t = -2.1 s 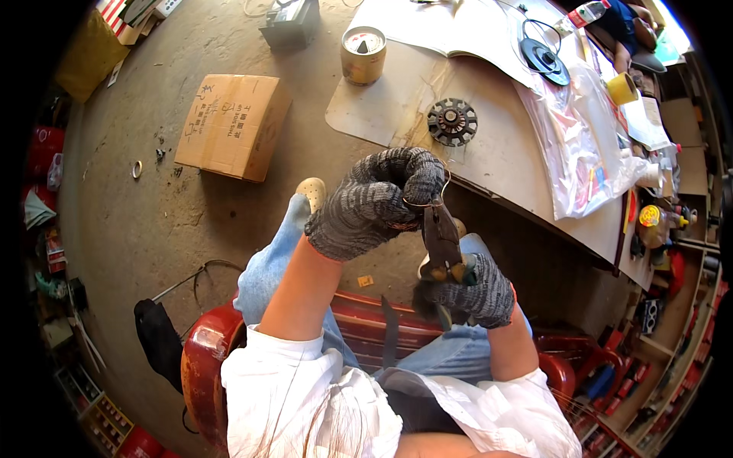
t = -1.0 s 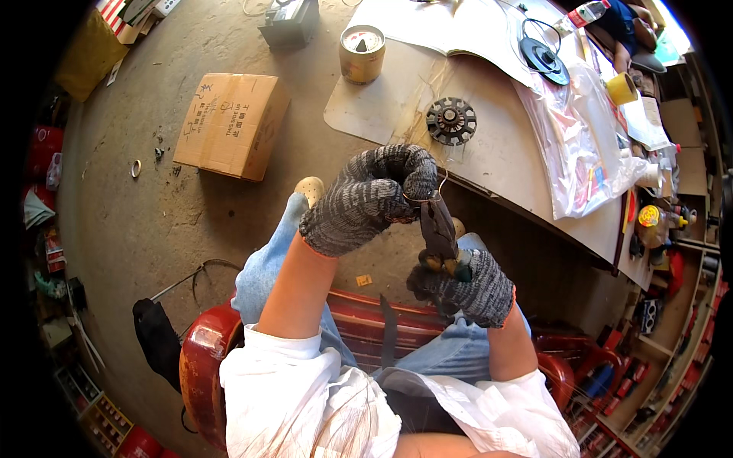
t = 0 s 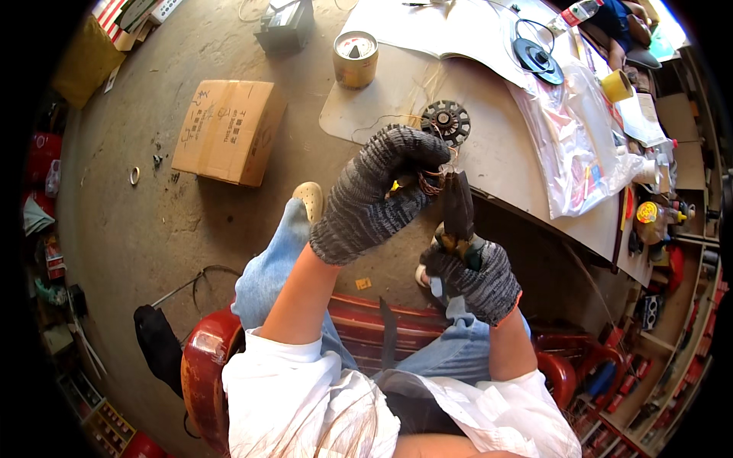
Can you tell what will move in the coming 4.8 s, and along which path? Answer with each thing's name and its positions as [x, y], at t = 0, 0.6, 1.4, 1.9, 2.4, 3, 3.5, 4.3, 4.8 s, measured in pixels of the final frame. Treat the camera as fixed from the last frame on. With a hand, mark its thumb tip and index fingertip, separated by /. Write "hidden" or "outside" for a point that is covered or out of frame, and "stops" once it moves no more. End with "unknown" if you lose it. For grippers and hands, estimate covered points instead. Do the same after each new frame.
pliers with green and yellow handles: [458, 235] [513, 195] [505, 201] [507, 176] [507, 173] [501, 165] [485, 176] [440, 257] [437, 260]
bundle of copper wire: [431, 181] [447, 194] [458, 198] [440, 197] [428, 193] [438, 213] [414, 198] [404, 184] [403, 183]
left hand: [427, 189]/[436, 152] [436, 206]/[451, 176] [450, 221]/[453, 189] [439, 240]/[437, 209] [384, 200]/[422, 182] [433, 252]/[440, 235] [386, 206]/[398, 176] [393, 213]/[397, 201] [395, 206]/[397, 195]
right hand: [433, 263]/[435, 249] [466, 214]/[476, 185] [463, 209]/[493, 181] [463, 185]/[476, 153] [458, 204]/[458, 168] [467, 193]/[453, 173] [449, 209]/[455, 176] [419, 290]/[417, 257] [419, 288]/[417, 264]

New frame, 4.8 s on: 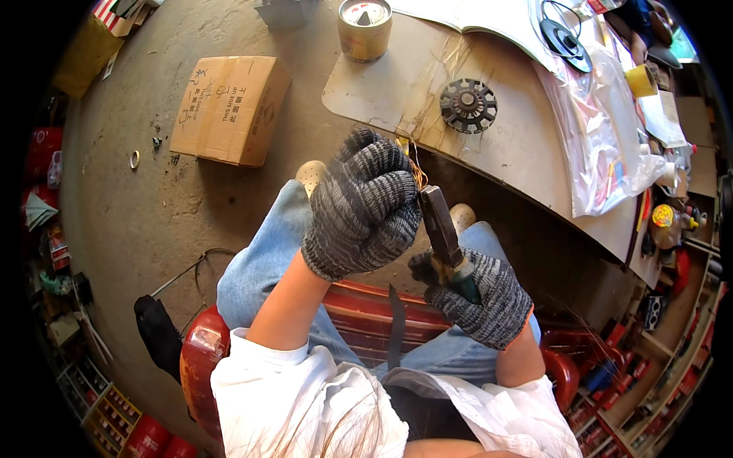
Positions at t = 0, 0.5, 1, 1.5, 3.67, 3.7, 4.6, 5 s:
pliers with green and yellow handles: [452, 263] [453, 261] [455, 255] [458, 251] [452, 258] [453, 258] [452, 250] [451, 246]
bundle of copper wire: [418, 176] [415, 174] [422, 178] [424, 186] [414, 194] [415, 194] [417, 183] [414, 180]
left hand: [407, 203]/[411, 192] [408, 199]/[411, 189] [414, 213]/[418, 195] [401, 212]/[416, 190] [389, 224]/[407, 198] [389, 222]/[405, 198] [413, 219]/[411, 198] [405, 207]/[402, 193]
right hand: [431, 295]/[430, 267] [432, 294]/[435, 268] [436, 275]/[439, 259] [437, 264]/[442, 242] [433, 275]/[443, 256] [433, 274]/[443, 255] [434, 270]/[444, 253] [437, 263]/[446, 253]

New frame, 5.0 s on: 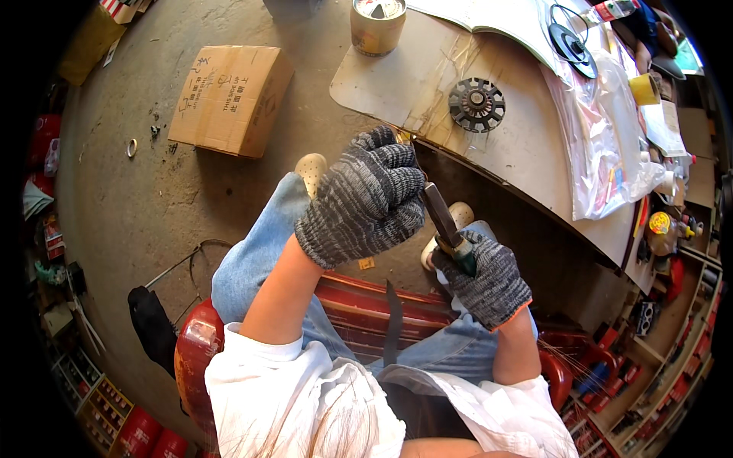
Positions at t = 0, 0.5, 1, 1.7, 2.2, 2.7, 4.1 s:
bundle of copper wire: [423, 176] [422, 182] [410, 220] stops
left hand: [413, 203]/[410, 188] [401, 210]/[416, 190] [407, 212]/[427, 199] [408, 214]/[422, 201] [400, 223]/[421, 203] [408, 218]/[424, 200] [403, 216]/[420, 198]
right hand: [440, 261]/[449, 251] [436, 261]/[440, 247] [428, 275]/[427, 258] [430, 269]/[435, 247] [431, 256]/[444, 236] [424, 271]/[426, 254] [424, 265]/[429, 248]

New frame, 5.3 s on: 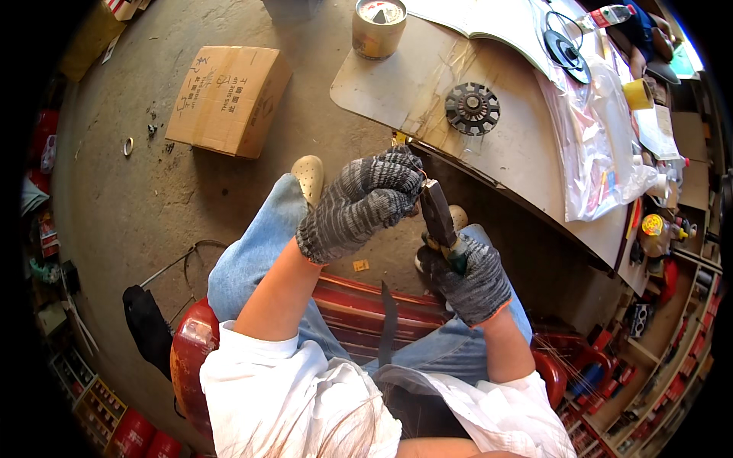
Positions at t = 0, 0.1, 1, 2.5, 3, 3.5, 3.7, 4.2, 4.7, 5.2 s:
pliers with green and yellow handles: [447, 243] [446, 235] [437, 240] [442, 232] [442, 231] [441, 230] [442, 229] [444, 221] [471, 212] [445, 233]
bundle of copper wire: [417, 195] [417, 175] [420, 176] [417, 171] [417, 171] [418, 172] [418, 172] [413, 173] [411, 207] [419, 203]
left hand: [399, 207]/[417, 189] [407, 206]/[413, 188] [401, 186]/[419, 174] [416, 188]/[404, 180] [417, 191]/[407, 179] [417, 193]/[406, 176] [418, 192]/[407, 178] [412, 187]/[410, 184] [405, 218]/[405, 201] [406, 195]/[411, 195]
right hand: [427, 259]/[432, 244] [434, 248]/[441, 237] [415, 267]/[409, 249] [416, 254]/[421, 240] [417, 251]/[429, 239] [418, 248]/[432, 240] [419, 247]/[431, 240] [429, 238]/[434, 227] [443, 235]/[437, 219] [422, 252]/[424, 231]

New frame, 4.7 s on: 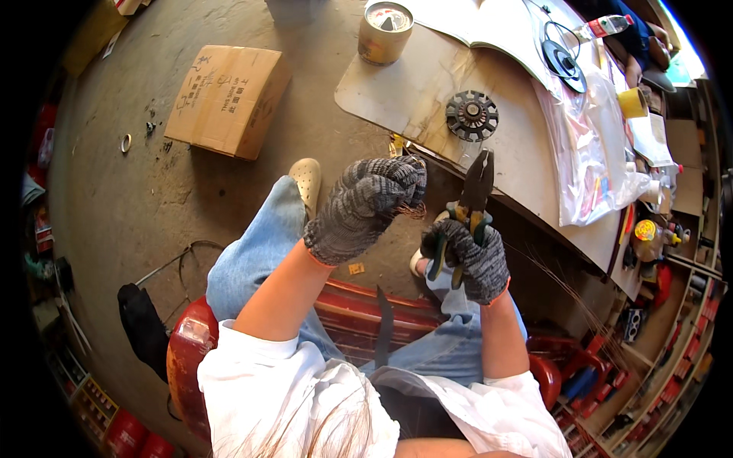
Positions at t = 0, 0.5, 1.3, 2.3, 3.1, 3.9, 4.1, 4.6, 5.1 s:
pliers with green and yellow handles: [468, 215] [444, 236] [448, 239] [439, 245] [458, 235] [445, 202] [473, 185] [521, 186] [536, 201]
bundle of copper wire: [412, 210] [420, 206] [419, 203] [422, 190] hidden hidden hidden hidden hidden
left hand: [406, 220]/[407, 203] [408, 198]/[413, 197] [404, 200]/[419, 190] [399, 201]/[417, 191] [420, 244]/[432, 224] [406, 303]/[413, 288] [414, 298]/[424, 275] [426, 247]/[424, 237] [430, 239]/[434, 233]
right hand: [442, 238]/[436, 222] [421, 254]/[423, 234] [423, 256]/[430, 237] [417, 269]/[411, 256] [435, 255]/[427, 235] [423, 237]/[411, 231] [466, 212]/[441, 202] [529, 212]/[505, 178] [533, 236]/[510, 208]

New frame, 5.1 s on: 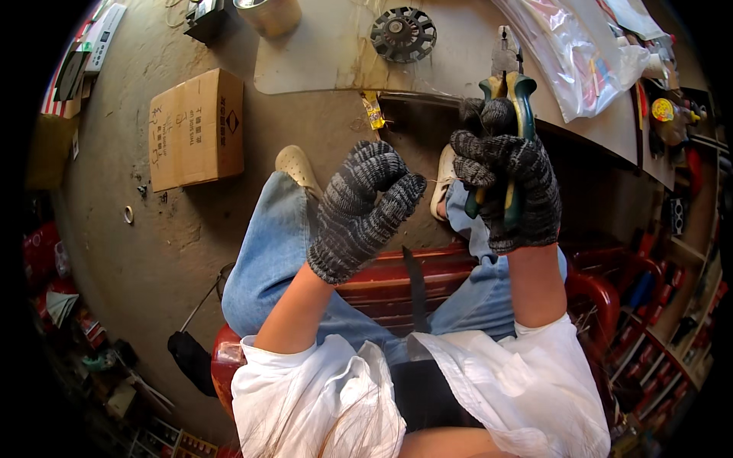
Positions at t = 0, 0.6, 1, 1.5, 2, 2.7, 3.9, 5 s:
pliers with green and yellow handles: [507, 97] [495, 94] [507, 109] [457, 184] [450, 185] [425, 184] stops
bundle of copper wire: hidden [350, 162] [345, 164] [336, 149] [337, 145] stops
left hand: [403, 187]/[404, 179] [371, 194]/[371, 190] [371, 197]/[371, 190] [356, 188]/[361, 170] [355, 188]/[365, 168] [326, 156]/[339, 149] [341, 166]/[326, 164] [337, 163]/[323, 166]
right hand: [518, 142]/[481, 117] [477, 171]/[466, 139] [496, 184]/[488, 133] [482, 246]/[464, 202] [469, 248]/[464, 208] [432, 239]/[418, 190] [431, 239]/[425, 203] [434, 250]/[428, 200]

